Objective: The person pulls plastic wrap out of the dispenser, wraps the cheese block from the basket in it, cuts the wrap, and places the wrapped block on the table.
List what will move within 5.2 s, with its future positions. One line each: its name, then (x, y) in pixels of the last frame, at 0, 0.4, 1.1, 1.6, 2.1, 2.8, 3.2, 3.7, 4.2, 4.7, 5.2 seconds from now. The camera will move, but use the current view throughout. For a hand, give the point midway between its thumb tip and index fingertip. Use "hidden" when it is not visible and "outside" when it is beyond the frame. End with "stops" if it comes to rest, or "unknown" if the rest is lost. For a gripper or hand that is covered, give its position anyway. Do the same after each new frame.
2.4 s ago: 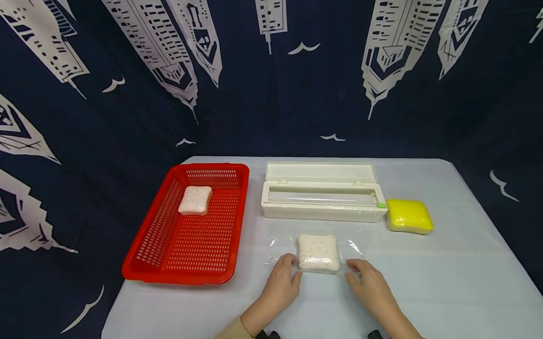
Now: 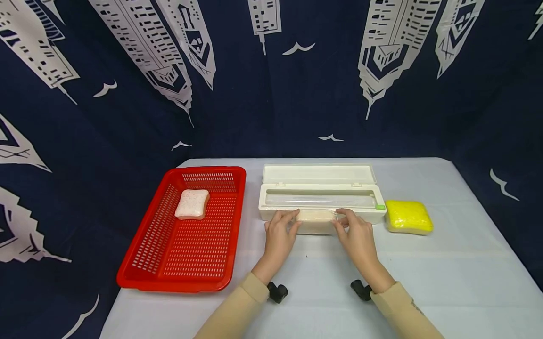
white speckled cheese block: (316, 221) (316, 222) (316, 244) (317, 258) stops
clear plastic wrap sheet: (316, 220) (315, 222) (318, 238) (319, 248) (320, 250) (320, 246) (319, 246) (322, 248) (322, 251) (321, 254) (321, 249)
left hand: (307, 216) (307, 216) (305, 247) (304, 270) (298, 265) (271, 214) (272, 212) (272, 212) (270, 215) (270, 216) (270, 220)
right hand: (340, 216) (337, 217) (342, 247) (344, 273) (350, 269) (380, 211) (386, 211) (382, 211) (385, 213) (387, 217) (384, 221)

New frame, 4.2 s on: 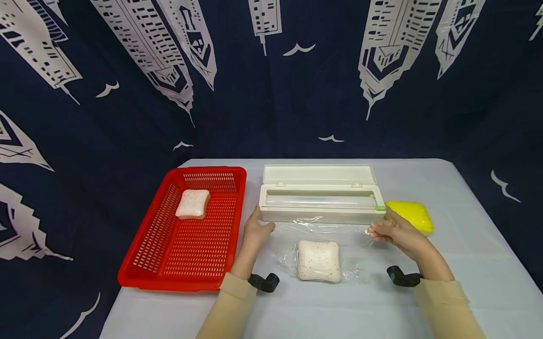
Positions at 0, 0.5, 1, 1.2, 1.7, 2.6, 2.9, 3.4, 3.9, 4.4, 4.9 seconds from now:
green slide cutter: (380, 208) (380, 208) (380, 208) (380, 208) (380, 208) (380, 209) (380, 208) (375, 208) (313, 207) (267, 206) (263, 204)
left hand: (270, 215) (270, 216) (269, 220) (268, 222) (305, 203) (382, 208) (385, 208) (377, 209) (318, 206) (273, 205) (270, 214)
right hand: (384, 214) (386, 217) (384, 222) (387, 222) (376, 206) (375, 208) (377, 208) (374, 209) stops

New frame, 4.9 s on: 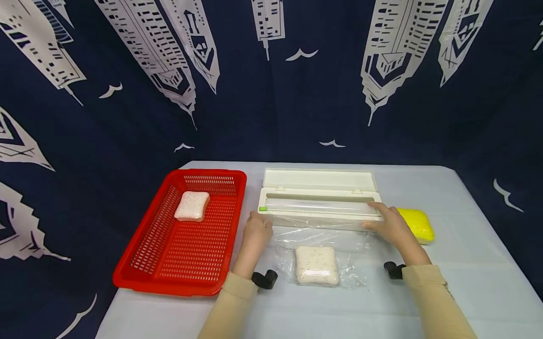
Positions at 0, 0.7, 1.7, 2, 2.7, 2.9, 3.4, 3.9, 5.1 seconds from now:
clear plastic wrap sheet: (318, 255) (317, 255) (321, 265) (321, 267) (320, 267) (318, 266) (317, 265) (317, 265) (315, 258)
left hand: (271, 218) (276, 216) (270, 266) (270, 283) (267, 286) (270, 280) (301, 254) (299, 254) (300, 242)
right hand: (371, 214) (371, 230) (394, 278) (392, 293) (384, 290) (373, 273) (350, 255) (351, 254) (345, 247)

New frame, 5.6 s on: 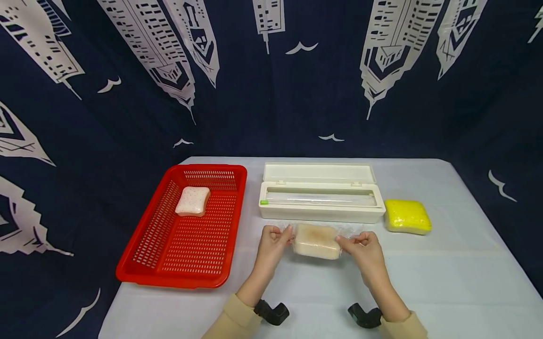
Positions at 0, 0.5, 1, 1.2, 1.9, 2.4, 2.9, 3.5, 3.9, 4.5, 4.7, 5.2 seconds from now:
white speckled cheese block: (317, 242) (316, 258) stops
clear plastic wrap sheet: (317, 242) (316, 258) (315, 262) (315, 262) (315, 262) (316, 262) (316, 261) (316, 261) (315, 262) stops
left hand: (294, 231) (297, 255) (283, 244) (291, 238) (291, 247) (289, 249) (288, 249) (292, 254) (291, 254) (299, 252) stops
right hand: (352, 238) (351, 256) (365, 249) (356, 244) (353, 248) (352, 256) (348, 257) (350, 256) (354, 253) (336, 253) (328, 257) (320, 261)

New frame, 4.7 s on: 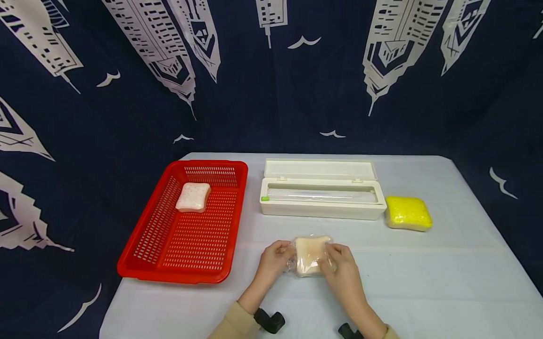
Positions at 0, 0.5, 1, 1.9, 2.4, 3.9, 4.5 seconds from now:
left hand: (300, 247) (301, 247) (293, 246) (320, 256) (331, 268) (311, 238) (297, 240)
right hand: (329, 254) (321, 258) (324, 255) (334, 252) (336, 253) (321, 237) (337, 239)

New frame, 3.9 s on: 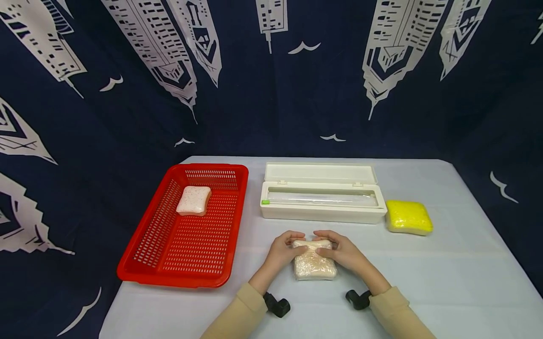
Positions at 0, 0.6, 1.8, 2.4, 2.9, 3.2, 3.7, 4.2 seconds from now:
white speckled cheese block: (314, 260) (314, 259) (316, 252) (317, 252) (330, 248) (394, 245) (415, 247) (416, 246)
clear plastic wrap sheet: (314, 260) (314, 259) (316, 252) (317, 252) (330, 248) (394, 245) (415, 247) (416, 246)
left hand: (311, 242) (297, 244) (305, 263) (288, 247) (280, 242) (280, 241) (280, 241) (278, 233)
right hand: (321, 240) (337, 243) (342, 260) (333, 250) (346, 247) (408, 243) (432, 244) (434, 244)

